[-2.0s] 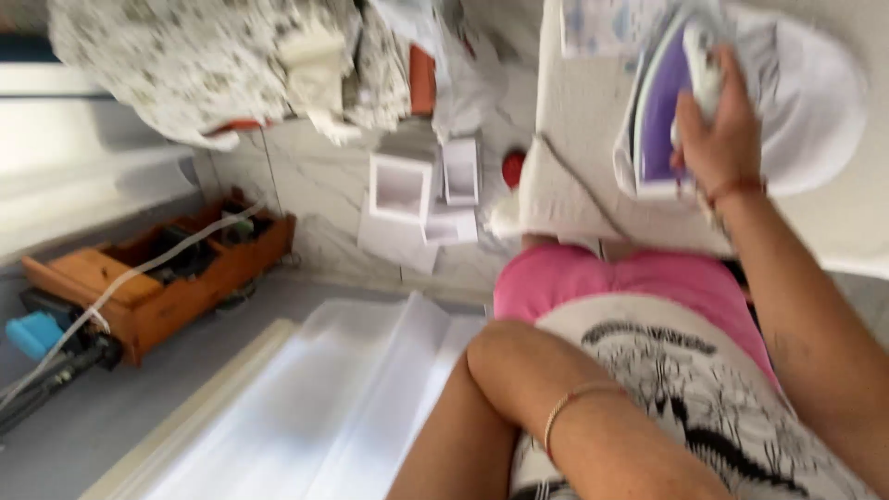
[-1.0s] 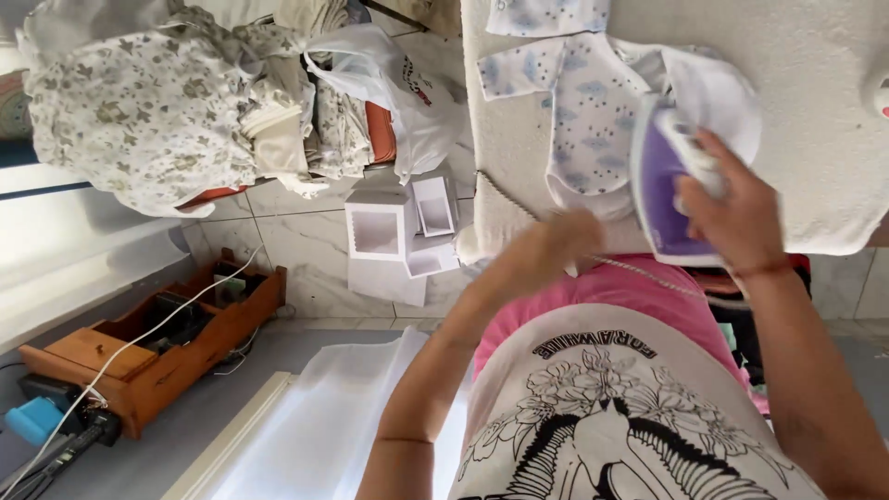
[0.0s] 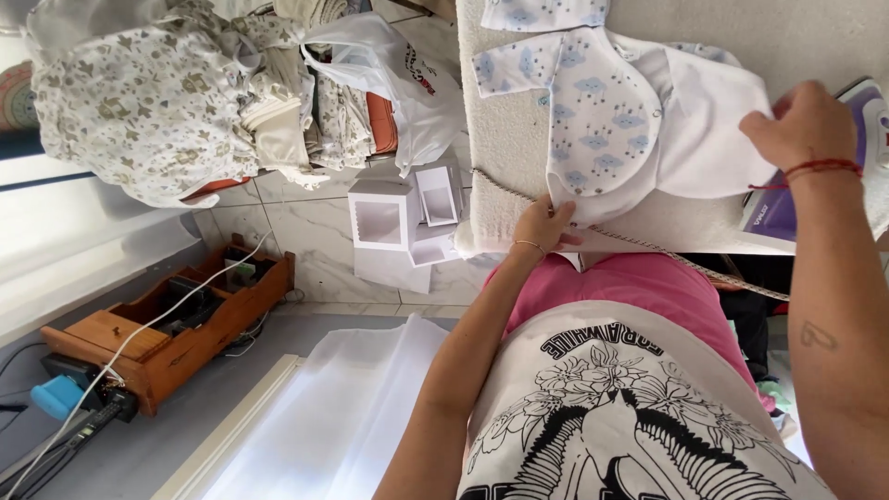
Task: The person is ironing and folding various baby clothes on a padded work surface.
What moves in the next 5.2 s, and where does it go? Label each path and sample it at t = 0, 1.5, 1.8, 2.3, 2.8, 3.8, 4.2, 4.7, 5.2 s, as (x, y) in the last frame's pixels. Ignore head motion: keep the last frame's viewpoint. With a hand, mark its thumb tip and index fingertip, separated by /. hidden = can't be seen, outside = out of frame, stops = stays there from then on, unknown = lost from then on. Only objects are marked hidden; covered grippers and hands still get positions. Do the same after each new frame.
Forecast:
white baby bodysuit with blue clouds: (618, 122) (596, 101) (591, 99) (586, 95) (583, 93) (591, 105) (593, 112) (600, 116) (600, 116)
left hand: (571, 201)/(567, 205) (545, 110)/(537, 103) (548, 104)/(558, 87) (556, 97)/(532, 93) (544, 99)/(533, 96) (531, 181)/(535, 177) (565, 208)/(568, 203) (576, 204)/(568, 196) (573, 188)/(562, 186)
right hand: (750, 124)/(778, 132) (561, 104)/(558, 102) (567, 103)/(568, 102) (568, 100)/(569, 97) (559, 98)/(560, 93) (550, 90)/(551, 89) (581, 230)/(581, 214) (590, 210)/(591, 203) (590, 195)/(600, 187)

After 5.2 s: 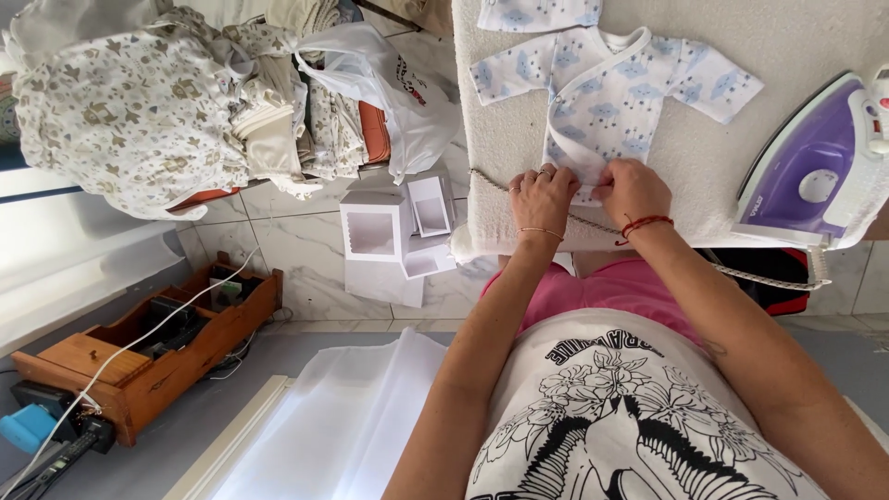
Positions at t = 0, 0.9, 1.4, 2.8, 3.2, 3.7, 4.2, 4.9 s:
purple and white iron: (817, 167) (817, 167) (817, 167) (817, 167) (817, 167) (820, 157) (661, 141) (657, 148)
white baby bodysuit with blue clouds: (606, 108) (607, 102) (606, 100) (611, 80) (594, 84) (599, 85) (588, 79) (591, 80)
left hand: (578, 183)/(566, 182) (567, 195)/(560, 184) (566, 192)/(559, 181) (533, 172)/(531, 160) (563, 188)/(570, 182) (627, 190)/(611, 117) (573, 193)/(592, 180) (564, 198)/(588, 184)
right hand: (594, 190)/(604, 182) (595, 190)/(602, 187) (578, 186)/(587, 175) (798, 63)/(799, 34) (722, 89)/(714, 72) (840, 149)/outside (646, 166)/(646, 121) (634, 171)/(630, 129)

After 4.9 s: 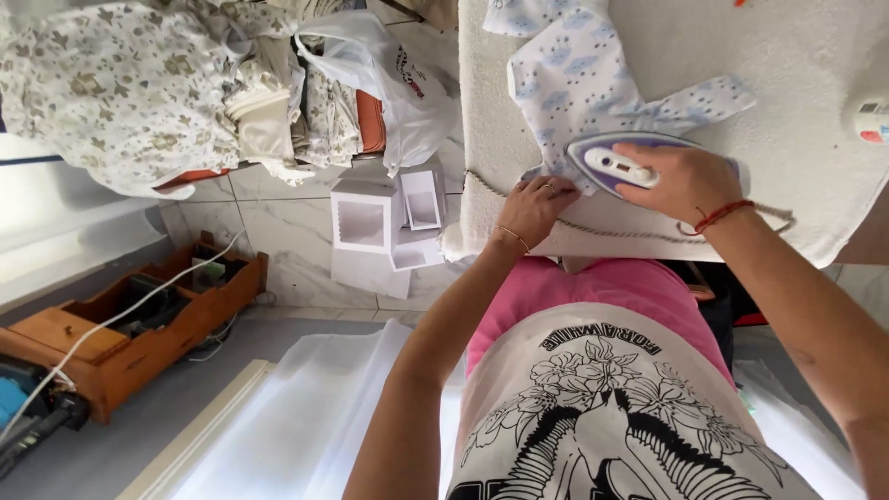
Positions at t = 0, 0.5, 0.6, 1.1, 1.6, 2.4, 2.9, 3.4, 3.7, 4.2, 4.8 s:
purple and white iron: (642, 167) (727, 196) (744, 196) (760, 168) stops
white baby bodysuit with blue clouds: (583, 94) (590, 107) (583, 107) (583, 94) (574, 100) (601, 148) (611, 137) (602, 136) (596, 141) (585, 15) outside
left hand: (551, 206)/(575, 195) (534, 192)/(506, 174) (531, 184)/(500, 175) (621, 176)/(606, 138) (568, 151)/(580, 148) (579, 198)/(575, 202) (566, 133)/(551, 153) (561, 150)/(532, 157) (552, 164)/(533, 165) outside/(501, 29) outside
right hand: (619, 186)/(618, 145) (713, 200)/(732, 165) (739, 189)/(767, 160) (733, 88)/(770, 60) (616, 163)/(633, 152) (659, 191)/(652, 191) (638, 134)/(638, 101) (638, 103)/(656, 105) (630, 97)/(652, 101) outside outside

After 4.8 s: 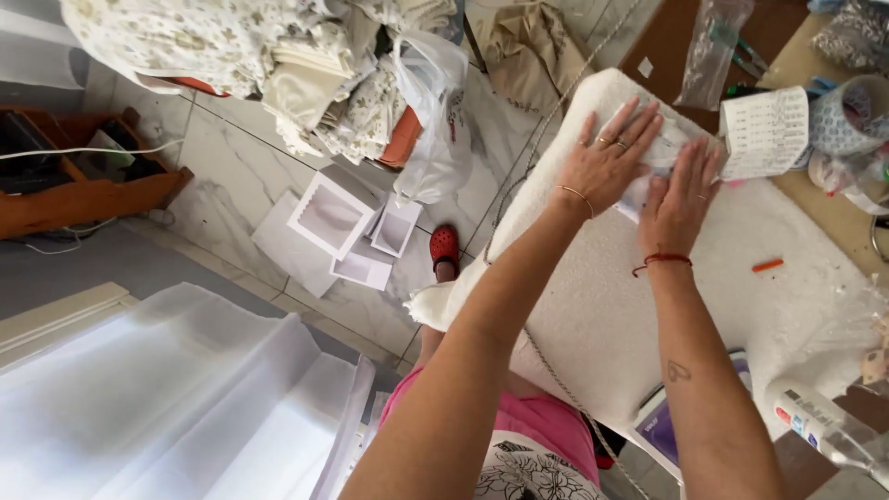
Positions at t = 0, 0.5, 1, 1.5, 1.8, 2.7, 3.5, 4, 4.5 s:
white baby bodysuit with blue clouds: (664, 156) (634, 184) stops
cream baby romper with olive print: (174, 39) (174, 39) outside outside (410, 237) (632, 318) (624, 313) (624, 313) (635, 313)
clear spray bottle: (825, 426) (825, 426) (825, 426) (825, 426) (825, 426) (825, 426) outside outside (781, 442)
left hand: (648, 167)/(661, 117) (359, 175)/(346, 143) outside/(105, 39) outside (75, 396)/(211, 251) (538, 350)/(538, 327) (445, 343)/(432, 336) (448, 353)/(434, 341) (611, 422)/(647, 430)
right hand: (663, 176)/(692, 143) (563, 283)/(597, 255) (445, 287)/(471, 254) (398, 286)/(399, 251) (562, 405)/(511, 280) (824, 484)/outside (723, 477)/(727, 467) outside/(759, 482) (829, 486)/(807, 477)

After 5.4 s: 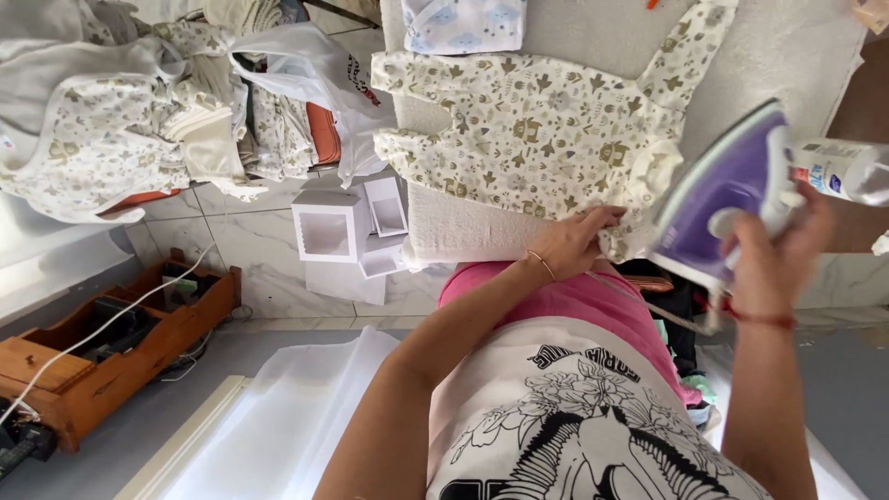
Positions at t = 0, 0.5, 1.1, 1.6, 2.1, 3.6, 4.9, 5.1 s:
purple and white iron: (729, 197) (636, 181) (587, 155) (571, 188) (453, 195) (571, 144) (483, 86) (529, 106)
cream baby romper with olive print: (542, 132) (535, 139) (535, 139) (534, 135) (548, 147) (516, 147) (526, 157) (541, 158)
left hand: (606, 242)/(624, 213) (570, 249)/(585, 244) (374, 199)/(372, 195) (380, 180)/(378, 186) (375, 175)/(372, 181) (389, 91)/(379, 90) (370, 76)/(373, 93) (371, 76)/(377, 90)
right hand: (733, 219)/(789, 185) (632, 190)/(646, 152) (542, 173)/(540, 142) (536, 222)/(531, 186) (406, 223)/(393, 192) (525, 156)/(533, 119) (430, 95)/(417, 58) (485, 111)/(478, 70)

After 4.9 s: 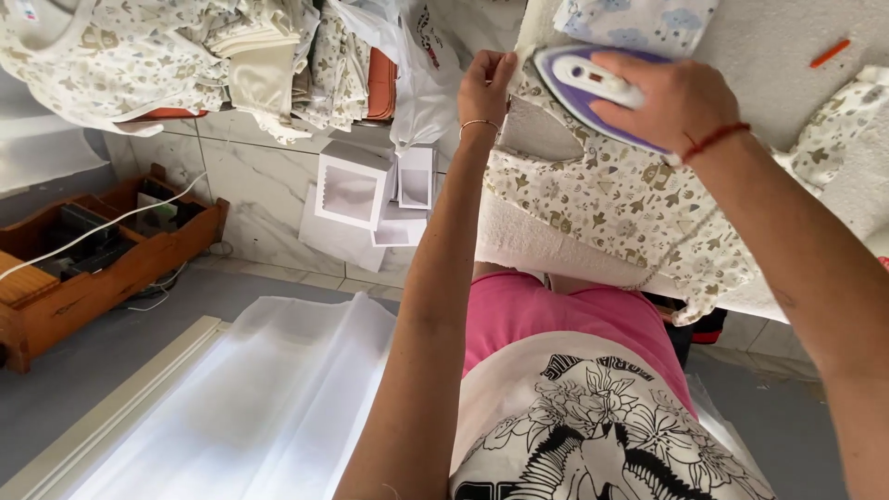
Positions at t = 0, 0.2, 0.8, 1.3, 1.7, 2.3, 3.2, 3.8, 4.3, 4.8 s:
purple and white iron: (611, 94) (658, 128) (626, 215) (750, 235) (810, 214) (728, 263) (762, 279) (735, 264) (770, 237) outside
cream baby romper with olive print: (632, 181) (647, 185) (685, 187) (696, 178) (696, 178) (696, 178) (696, 178) (696, 178) (696, 178) (691, 209)
left hand: (513, 56)/(507, 75) (513, 56)/(509, 72) (514, 64)/(514, 55) (651, 177)/(678, 144) (642, 175)/(673, 147) (637, 181)/(670, 163) (615, 166)/(654, 162) (627, 168)/(663, 162) (665, 147)/(692, 149) outside
right hand: (596, 102)/(592, 56) (651, 136)/(654, 88) (627, 210)/(661, 183) (784, 236)/(804, 246) (842, 215)/(842, 227) (763, 273)/(753, 290) (783, 283)/(796, 288) (758, 267)/(771, 268) (789, 237)/(806, 216) outside

